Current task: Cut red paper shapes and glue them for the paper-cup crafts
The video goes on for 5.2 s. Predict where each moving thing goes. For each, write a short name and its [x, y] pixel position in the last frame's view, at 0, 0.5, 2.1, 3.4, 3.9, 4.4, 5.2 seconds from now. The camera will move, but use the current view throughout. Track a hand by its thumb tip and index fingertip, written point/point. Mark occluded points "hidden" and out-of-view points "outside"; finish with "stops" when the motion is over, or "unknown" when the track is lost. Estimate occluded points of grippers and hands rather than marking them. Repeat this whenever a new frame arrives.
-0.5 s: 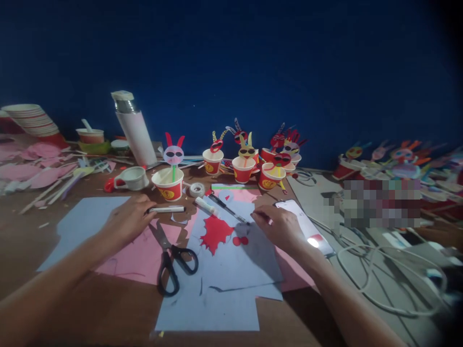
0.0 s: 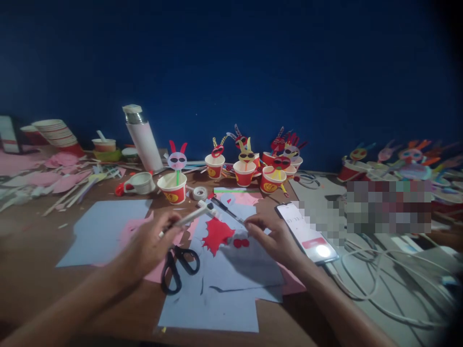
white marker pen: [184, 221] [240, 239] [300, 207] [274, 228] [265, 245] [255, 245] [250, 254]
left hand: [181, 226]/[181, 223] [232, 257]/[237, 266] unknown
right hand: [249, 227]/[243, 225] [240, 235]/[232, 244] [292, 202]/[290, 205] [269, 232]/[255, 228] [255, 245]/[253, 241] [248, 257]/[240, 236] [242, 278]/[238, 248]

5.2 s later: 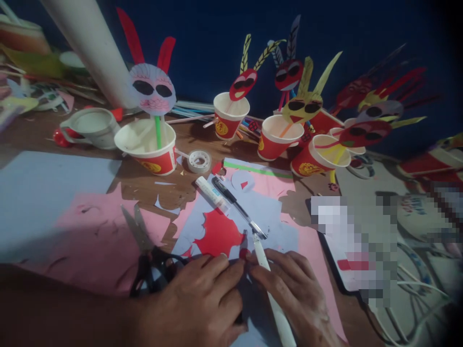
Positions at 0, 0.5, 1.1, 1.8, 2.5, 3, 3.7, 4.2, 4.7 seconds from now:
white marker pen: [273, 297] [279, 296] [299, 302] [294, 296] [300, 298] stops
right hand: [255, 338]/[250, 269] [267, 282]/[253, 262] [276, 281]/[272, 276] [269, 274]/[269, 273] [275, 276]/[272, 273] stops

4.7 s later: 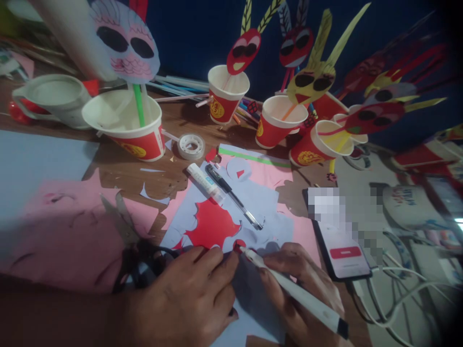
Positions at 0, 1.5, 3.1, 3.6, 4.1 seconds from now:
white marker pen: [297, 291] [301, 287] [330, 307] hidden hidden
left hand: [241, 307]/[229, 288] [240, 310]/[230, 289] [241, 309]/[230, 290] [241, 296]/[224, 292] [242, 295]/[236, 285]
right hand: [269, 269]/[267, 268] [272, 263]/[274, 269] [294, 279]/[298, 279] unknown

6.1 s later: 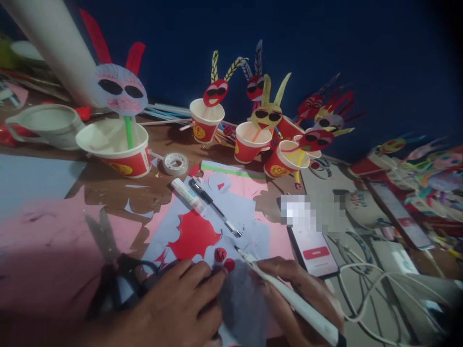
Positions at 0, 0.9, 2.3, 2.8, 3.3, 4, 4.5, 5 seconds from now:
white marker pen: [291, 298] [269, 304] [268, 309] [270, 310] [269, 312] [276, 309] [275, 311] [285, 308]
right hand: [268, 288]/[263, 272] [254, 294]/[253, 287] [249, 291]/[251, 296] [249, 290]/[250, 295] [252, 289]/[251, 297] [251, 284]/[252, 287] [250, 286]/[253, 292] [256, 283]/[259, 286]

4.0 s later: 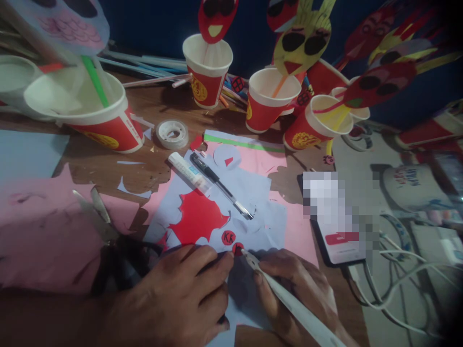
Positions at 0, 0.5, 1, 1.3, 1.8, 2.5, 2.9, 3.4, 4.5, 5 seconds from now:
white marker pen: [293, 305] [293, 308] [306, 305] [302, 303] [298, 311] [304, 306] [302, 308] [303, 309] [315, 307] [306, 306]
right hand: [262, 273]/[264, 277] [261, 275]/[265, 283] [268, 271]/[273, 277] [266, 271]/[269, 277] [264, 277]/[267, 283] [267, 274]/[272, 279] [266, 274]/[270, 279] [269, 276]/[273, 281] [276, 276]/[280, 280] [271, 278]/[275, 283]

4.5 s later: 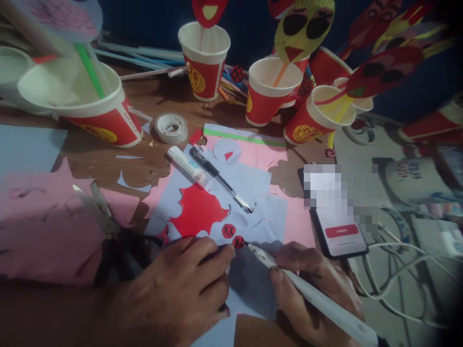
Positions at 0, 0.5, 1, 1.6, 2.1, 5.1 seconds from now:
white marker pen: [314, 296] [304, 295] [300, 295] [301, 295] [361, 286] hidden
left hand: [228, 309]/[221, 289] [227, 310]/[221, 287] [226, 308]/[222, 285] [229, 308]/[223, 284] [227, 307]/[220, 292] [155, 293]/[172, 266]
right hand: [276, 267]/[279, 271] [271, 269]/[275, 274] [265, 268]/[271, 272] [266, 267]/[272, 273] [309, 255]/[318, 252] unknown

